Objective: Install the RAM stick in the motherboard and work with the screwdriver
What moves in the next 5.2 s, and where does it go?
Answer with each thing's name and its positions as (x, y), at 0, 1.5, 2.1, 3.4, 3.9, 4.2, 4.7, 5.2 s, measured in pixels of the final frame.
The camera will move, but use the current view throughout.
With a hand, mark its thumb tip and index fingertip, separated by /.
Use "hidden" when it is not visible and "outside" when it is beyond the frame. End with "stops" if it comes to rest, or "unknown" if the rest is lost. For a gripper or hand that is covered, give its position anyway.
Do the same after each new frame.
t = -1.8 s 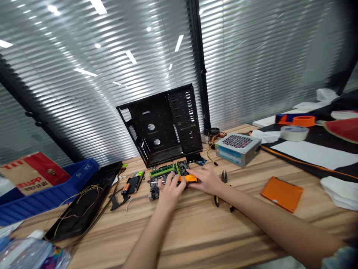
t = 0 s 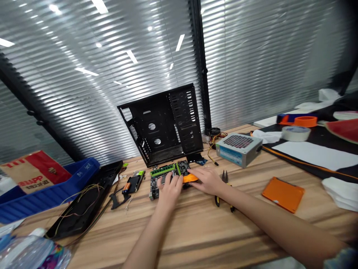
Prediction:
orange and black screwdriver: (185, 179) (189, 183) (192, 183) (193, 172) (193, 172) (193, 174) stops
left hand: (181, 180)/(182, 177) (187, 184)/(186, 182) (190, 185)/(189, 182) (182, 182)/(174, 169) (179, 180)/(164, 167) (177, 179)/(161, 167) (172, 174)/(163, 169) (174, 174)/(164, 170)
right hand: (191, 183)/(187, 171) (195, 181)/(191, 178) (194, 185)/(194, 183) (195, 174)/(198, 174) (195, 174)/(198, 175) (197, 177)/(198, 176) stops

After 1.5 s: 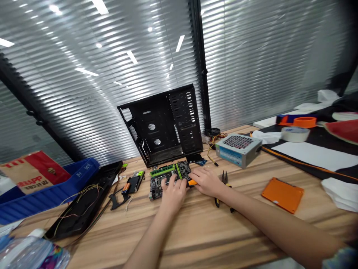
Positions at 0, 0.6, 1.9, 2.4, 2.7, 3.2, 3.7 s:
orange and black screwdriver: (189, 183) (192, 184) (193, 172) (193, 173) (193, 175) stops
left hand: (186, 184)/(185, 182) (190, 186)/(189, 183) (181, 182)/(174, 169) (179, 181)/(163, 167) (177, 179)/(160, 167) (172, 174)/(162, 169) (174, 175)/(163, 170)
right hand: (195, 182)/(191, 178) (194, 186)/(193, 183) (195, 174)/(198, 174) (195, 175)/(198, 175) (196, 177)/(198, 177) stops

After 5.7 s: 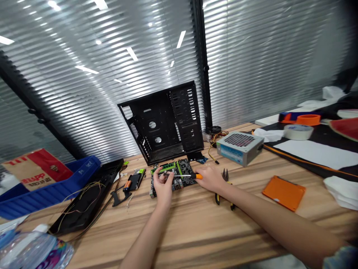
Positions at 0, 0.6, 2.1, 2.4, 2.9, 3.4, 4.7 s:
left hand: (172, 172)/(162, 168) (171, 171)/(161, 168) (165, 170)/(163, 170) (165, 170)/(164, 170) (163, 171)/(164, 169) (164, 172)/(166, 170) (167, 172)/(167, 171)

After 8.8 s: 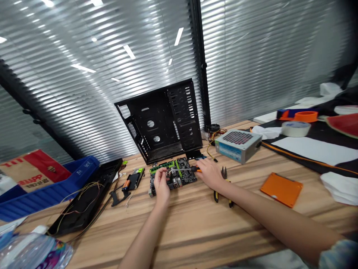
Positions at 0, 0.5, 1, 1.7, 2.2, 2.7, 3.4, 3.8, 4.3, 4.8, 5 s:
orange and black screwdriver: (193, 169) (193, 167) (194, 169) (196, 167) (196, 167) (195, 163) (197, 159) (198, 161) stops
right hand: (196, 170)/(196, 168) (195, 167)/(196, 166) (195, 172)/(194, 169) (196, 174)/(197, 175) (197, 174)/(196, 174) (194, 168)/(197, 170) (195, 163)/(199, 166) (194, 162)/(198, 166) (198, 162)/(199, 165) stops

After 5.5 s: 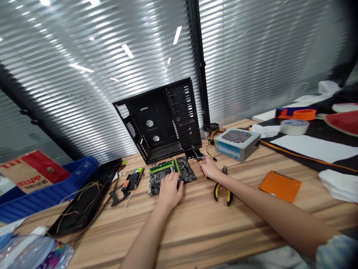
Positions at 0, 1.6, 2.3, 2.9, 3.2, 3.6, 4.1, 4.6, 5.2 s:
black and green motherboard: (171, 176) (170, 176) (170, 177) (166, 184) stops
right hand: (199, 162)/(199, 160) (199, 162)/(199, 159) (197, 164)/(197, 160) (197, 165)/(197, 160) (197, 166)/(195, 161) (196, 168)/(194, 165) (196, 169)/(194, 165) (196, 168)/(194, 165) (199, 169)/(194, 162)

